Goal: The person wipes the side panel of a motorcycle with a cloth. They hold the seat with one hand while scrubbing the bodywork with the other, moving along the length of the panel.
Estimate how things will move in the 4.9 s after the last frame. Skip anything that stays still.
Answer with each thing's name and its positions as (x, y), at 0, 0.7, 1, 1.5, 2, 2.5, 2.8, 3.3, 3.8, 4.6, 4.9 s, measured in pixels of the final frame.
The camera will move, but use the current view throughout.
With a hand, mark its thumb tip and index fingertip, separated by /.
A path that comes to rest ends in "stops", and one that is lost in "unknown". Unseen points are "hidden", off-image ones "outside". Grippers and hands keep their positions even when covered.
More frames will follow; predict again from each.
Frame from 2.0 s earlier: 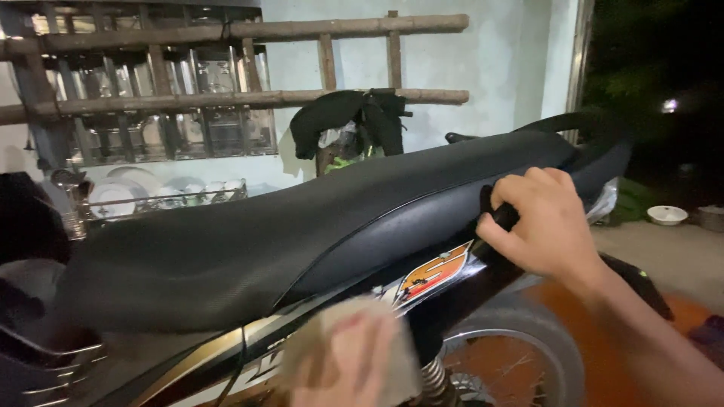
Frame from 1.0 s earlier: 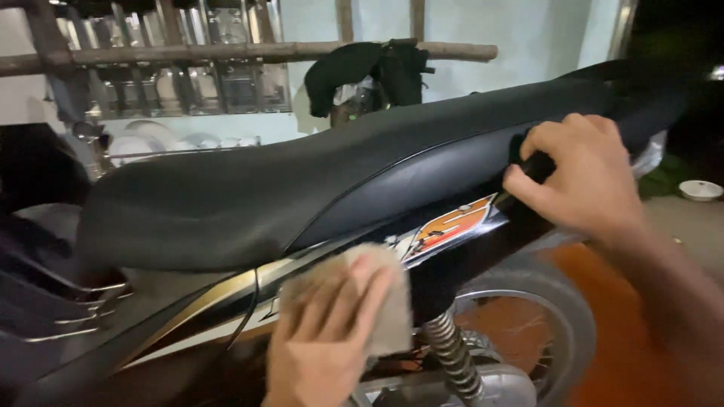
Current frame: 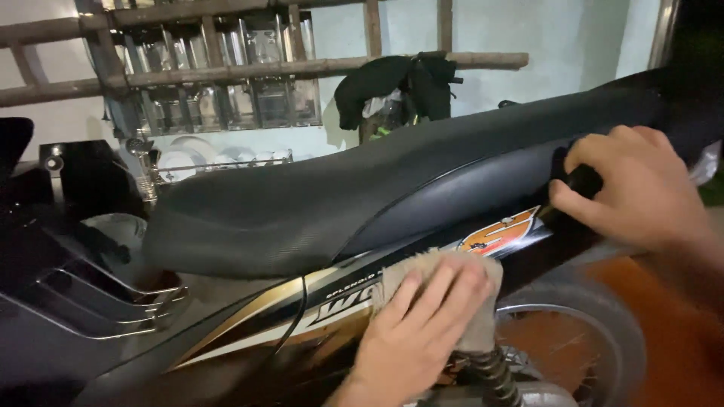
beige cleaning cloth: (439, 298) (434, 319) (347, 362) (469, 322) (510, 288) (497, 314) (372, 353) (309, 325) (264, 318) (217, 320) (245, 328)
left hand: (452, 330)/(480, 290) (452, 337)/(478, 301) (386, 379)/(412, 352) (485, 352)/(513, 312) (530, 336)/(546, 292) (511, 326)/(530, 285) (388, 354)/(412, 334) (331, 341)/(334, 295) (258, 331)/(256, 295) (254, 310)/(219, 296) (285, 342)/(273, 310)
right hand: (551, 186)/(573, 181) (551, 185)/(571, 182) (553, 185)/(569, 180) (556, 181)/(574, 180) (559, 179)/(577, 178) (561, 182)/(577, 181) (551, 184)/(572, 183) (527, 195)/(547, 170) (384, 314)/(407, 241) (396, 324)/(413, 247) (394, 326)/(410, 250)

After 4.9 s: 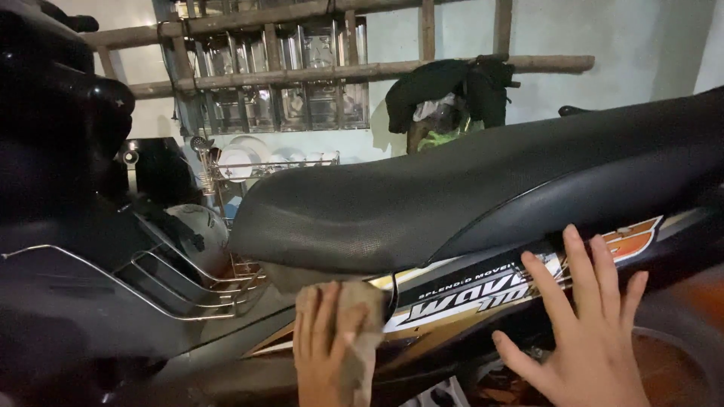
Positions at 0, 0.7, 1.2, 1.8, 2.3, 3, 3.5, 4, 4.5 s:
beige cleaning cloth: (344, 326) (325, 327) (292, 327) (285, 326) (346, 314) (276, 334) (268, 327) (314, 322) (296, 322)
left hand: (383, 345)/(372, 310) (359, 331)/(354, 315) (313, 307)/(312, 290) (312, 337)/(277, 308) (342, 316)/(349, 300) (276, 324)/(267, 311) (285, 320)/(274, 300) (319, 322)/(313, 298) (306, 294)/(290, 289)
right hand: (499, 340)/(525, 259) (499, 338)/(523, 259) (496, 340)/(528, 257) (494, 343)/(528, 259) (487, 347)/(526, 260) (486, 355)/(525, 260) stops

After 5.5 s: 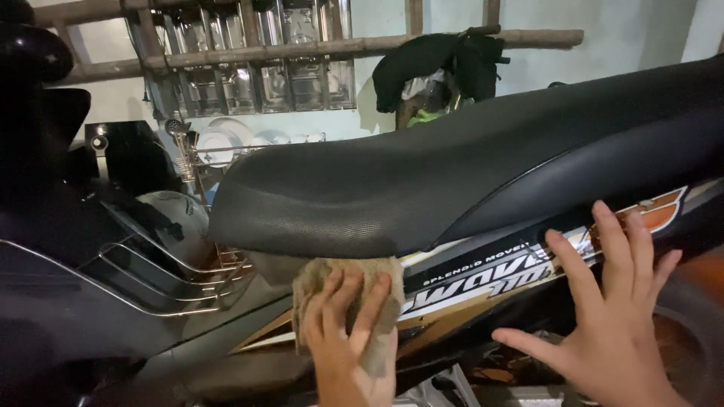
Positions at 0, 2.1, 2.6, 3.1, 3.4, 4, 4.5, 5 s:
beige cleaning cloth: (348, 305) (321, 307) (377, 308) (382, 326) (411, 326) (373, 338) (357, 340) (357, 337)
left hand: (356, 312)/(332, 285) (335, 306)/(322, 280) (404, 325)/(385, 272) (430, 373)/(424, 317) (434, 340)/(446, 313) (413, 394)/(413, 329) (395, 351)/(401, 329) (406, 357)/(400, 321)

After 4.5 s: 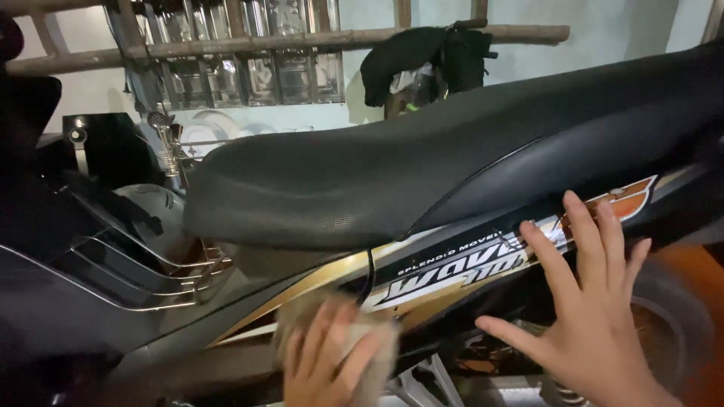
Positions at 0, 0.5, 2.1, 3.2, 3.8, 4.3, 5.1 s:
beige cleaning cloth: (337, 339) (337, 336) (343, 329) (429, 317) (419, 299) (499, 257) (377, 307)
left hand: (377, 350)/(382, 327) (387, 356)/(382, 319) (407, 363)/(409, 327) (480, 317)/(485, 296) (469, 352)/(459, 304) (533, 293)/(558, 253) (435, 363)/(428, 285)
right hand: (485, 324)/(521, 226) (485, 324)/(523, 226) (492, 328)/(536, 217) (512, 318)/(577, 210) (497, 327)/(586, 204) (509, 315)/(602, 209) (497, 323)/(592, 203)

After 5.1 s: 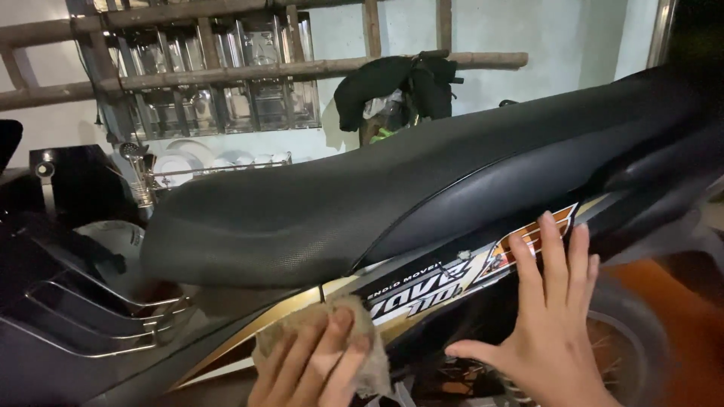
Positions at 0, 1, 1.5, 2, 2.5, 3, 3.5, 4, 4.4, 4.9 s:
beige cleaning cloth: (322, 346) (328, 336) (339, 343) (350, 331) (382, 318) (413, 291) (419, 319) (448, 310) (423, 311) (399, 308)
left hand: (378, 400)/(371, 321) (360, 368)/(389, 327) (366, 361)/(398, 333) (388, 373)/(407, 321) (391, 345)/(432, 302) (432, 328)/(462, 283) (447, 353)/(476, 310) (477, 349)/(510, 306) (441, 345)/(476, 306) (433, 318)/(437, 303)
right hand: (444, 353)/(514, 236) (447, 354)/(511, 236) (455, 350)/(511, 239) (455, 352)/(510, 239) (454, 349)/(511, 240) (453, 345)/(520, 235) (466, 338)/(522, 240) (489, 338)/(524, 241) (490, 354)/(517, 242) (483, 349)/(518, 240)

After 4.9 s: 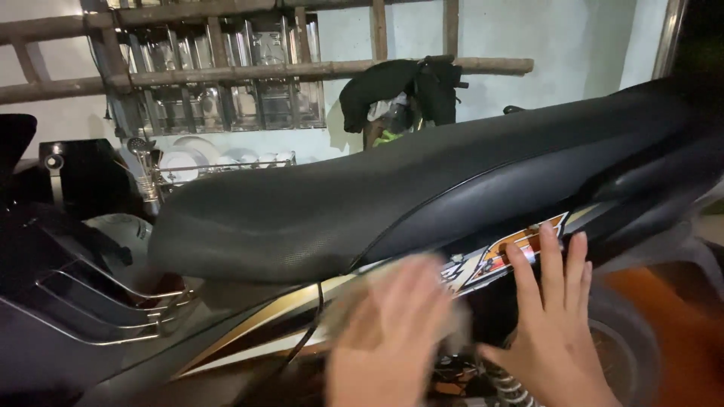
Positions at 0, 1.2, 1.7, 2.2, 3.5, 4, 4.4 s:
beige cleaning cloth: (396, 308) (433, 286) (397, 295) (451, 282) (380, 329) (423, 300) (401, 301)
left hand: (428, 318)/(433, 304) (457, 320)/(481, 275) (420, 324)/(444, 287) (469, 309)/(493, 270) (384, 337)/(421, 298) (434, 339)/(478, 290) (420, 314)/(450, 289)
right hand: (477, 351)/(514, 247) (479, 353)/(514, 248) (474, 355)/(517, 246) (469, 343)/(535, 244) stops

